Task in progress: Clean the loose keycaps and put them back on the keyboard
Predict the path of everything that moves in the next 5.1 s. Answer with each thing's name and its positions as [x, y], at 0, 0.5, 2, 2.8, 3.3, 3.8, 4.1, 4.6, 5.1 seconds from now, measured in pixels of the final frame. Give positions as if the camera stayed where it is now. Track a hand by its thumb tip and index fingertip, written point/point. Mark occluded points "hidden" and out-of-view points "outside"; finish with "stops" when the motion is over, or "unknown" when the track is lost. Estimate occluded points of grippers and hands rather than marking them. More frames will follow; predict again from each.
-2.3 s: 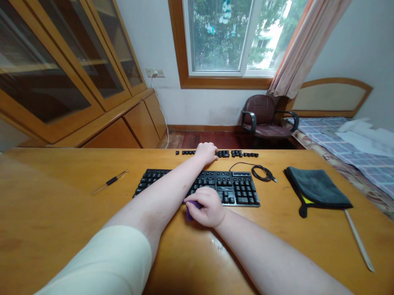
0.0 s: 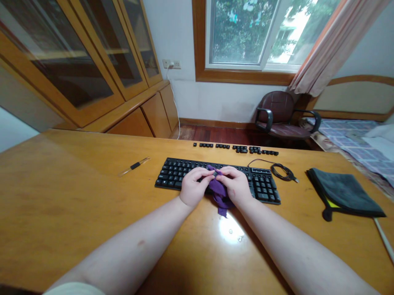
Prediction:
left hand: [212, 175]/[213, 174] [213, 176]/[215, 175] [213, 175]/[213, 171] [213, 176]/[212, 175] [216, 177]/[211, 170] [214, 179]/[217, 170] [213, 180]/[218, 169] [215, 177]/[215, 170] [210, 172]/[212, 165]
right hand: [216, 177]/[218, 175] [218, 174]/[216, 175] [217, 176]/[213, 168] [216, 177]/[212, 172] [218, 173]/[213, 172] [215, 175]/[214, 171] [215, 176]/[214, 173] [222, 169]/[219, 168] [222, 173]/[218, 171]

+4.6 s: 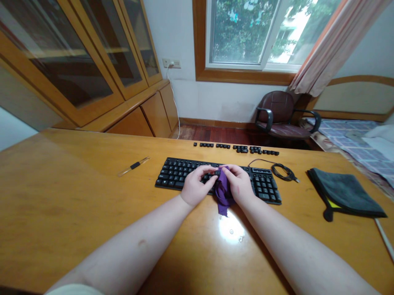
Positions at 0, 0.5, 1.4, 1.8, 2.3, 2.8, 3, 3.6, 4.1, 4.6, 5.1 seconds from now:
purple cleaning cloth: [223, 190] [224, 195] [227, 196] [226, 197] [225, 197] [225, 198] [224, 198] [224, 198] [255, 183] [257, 186] [261, 190]
black keycap: [239, 151] [239, 151] [239, 151] [239, 151] [239, 151] [239, 151] [239, 151] [239, 151] [239, 151] [238, 151] [221, 174]
right hand: [223, 169]/[220, 168] [222, 173]/[218, 171] [224, 169]/[222, 167] [221, 170]/[218, 168] [220, 170]/[217, 169] [221, 172]/[216, 169] [222, 173]/[216, 171] [224, 171]/[219, 167] [243, 155]/[243, 150] [238, 153]/[238, 151] [224, 175]/[222, 171]

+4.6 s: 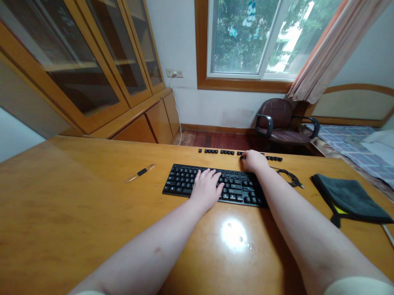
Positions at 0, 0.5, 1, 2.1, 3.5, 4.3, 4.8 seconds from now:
purple cleaning cloth: [263, 192] [268, 196] [267, 194] hidden [232, 192] [231, 190] [229, 191]
black keycap: [243, 157] [229, 180] stops
left hand: [222, 184]/[221, 174] [227, 185]/[231, 176] [227, 184]/[227, 180] stops
right hand: [242, 159]/[241, 157] [231, 181]/[229, 177] [228, 184]/[226, 180] unknown

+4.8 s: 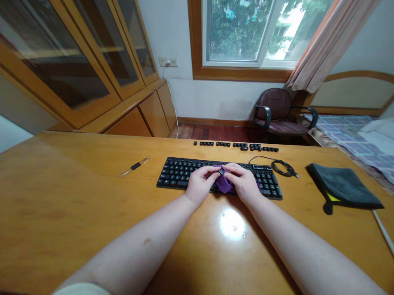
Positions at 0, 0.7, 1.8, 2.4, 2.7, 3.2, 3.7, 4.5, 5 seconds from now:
black keycap: [222, 171] [222, 171] [221, 172] [222, 172] [222, 172] [223, 172] [223, 169] [228, 167] [224, 166]
left hand: [219, 173]/[220, 169] [221, 177]/[221, 167] [219, 174]/[222, 170] [217, 177]/[221, 173] [219, 177]/[222, 173] [219, 176]/[222, 169] [218, 174]/[222, 164] [225, 185]/[220, 166] [228, 193]/[219, 165]
right hand: [224, 175]/[221, 168] [224, 174]/[221, 169] [225, 173]/[223, 171] [222, 176]/[221, 170] [223, 173]/[223, 171] [227, 169]/[228, 168] [230, 173]/[227, 169] [230, 169]/[227, 164] [226, 168]/[223, 166]

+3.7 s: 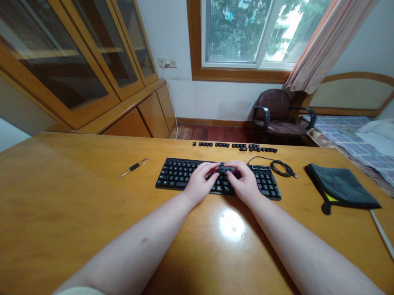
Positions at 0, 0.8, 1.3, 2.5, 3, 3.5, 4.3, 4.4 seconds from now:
purple cleaning cloth: hidden hidden hidden [255, 172] [253, 170] [247, 168] [235, 166] [232, 168]
wide black keycap: [243, 150] [243, 150] [243, 150] [243, 150] [242, 151] [227, 162] [219, 168] [220, 169]
left hand: [217, 174]/[221, 165] [224, 185]/[219, 167] [227, 193]/[218, 166] [227, 194]/[219, 167] [227, 192]/[218, 167] [225, 184]/[221, 163] [217, 172]/[216, 165] [217, 172]/[216, 165]
right hand: [229, 173]/[226, 169] [229, 170]/[226, 165] [226, 169]/[222, 167] [248, 153]/[247, 147] [245, 152]/[243, 150] [231, 164]/[230, 161] [237, 165]/[233, 156] [237, 162]/[231, 157]

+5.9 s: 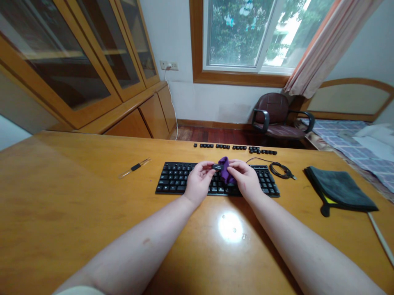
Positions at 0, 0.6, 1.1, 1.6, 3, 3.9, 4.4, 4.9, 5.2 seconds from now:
purple cleaning cloth: [225, 171] [225, 178] [224, 181] [223, 183] [224, 184] [226, 182] [224, 180] stops
wide black keycap: [217, 167] [219, 169] [219, 170] [223, 174] [223, 175] [221, 174] [219, 171] stops
left hand: [215, 170]/[213, 165] [216, 171]/[217, 166] [216, 171]/[216, 166] [217, 173]/[217, 172] [219, 176]/[217, 172] [219, 176]/[216, 173] [218, 173]/[218, 165] [220, 175]/[216, 162] [216, 174]/[221, 166]
right hand: [229, 168]/[229, 168] [227, 175]/[227, 167] [224, 178]/[218, 166] [223, 182]/[217, 164] [222, 182]/[220, 168] [225, 179]/[221, 171] [225, 174]/[218, 167] [226, 170]/[220, 164] [225, 172]/[220, 169]

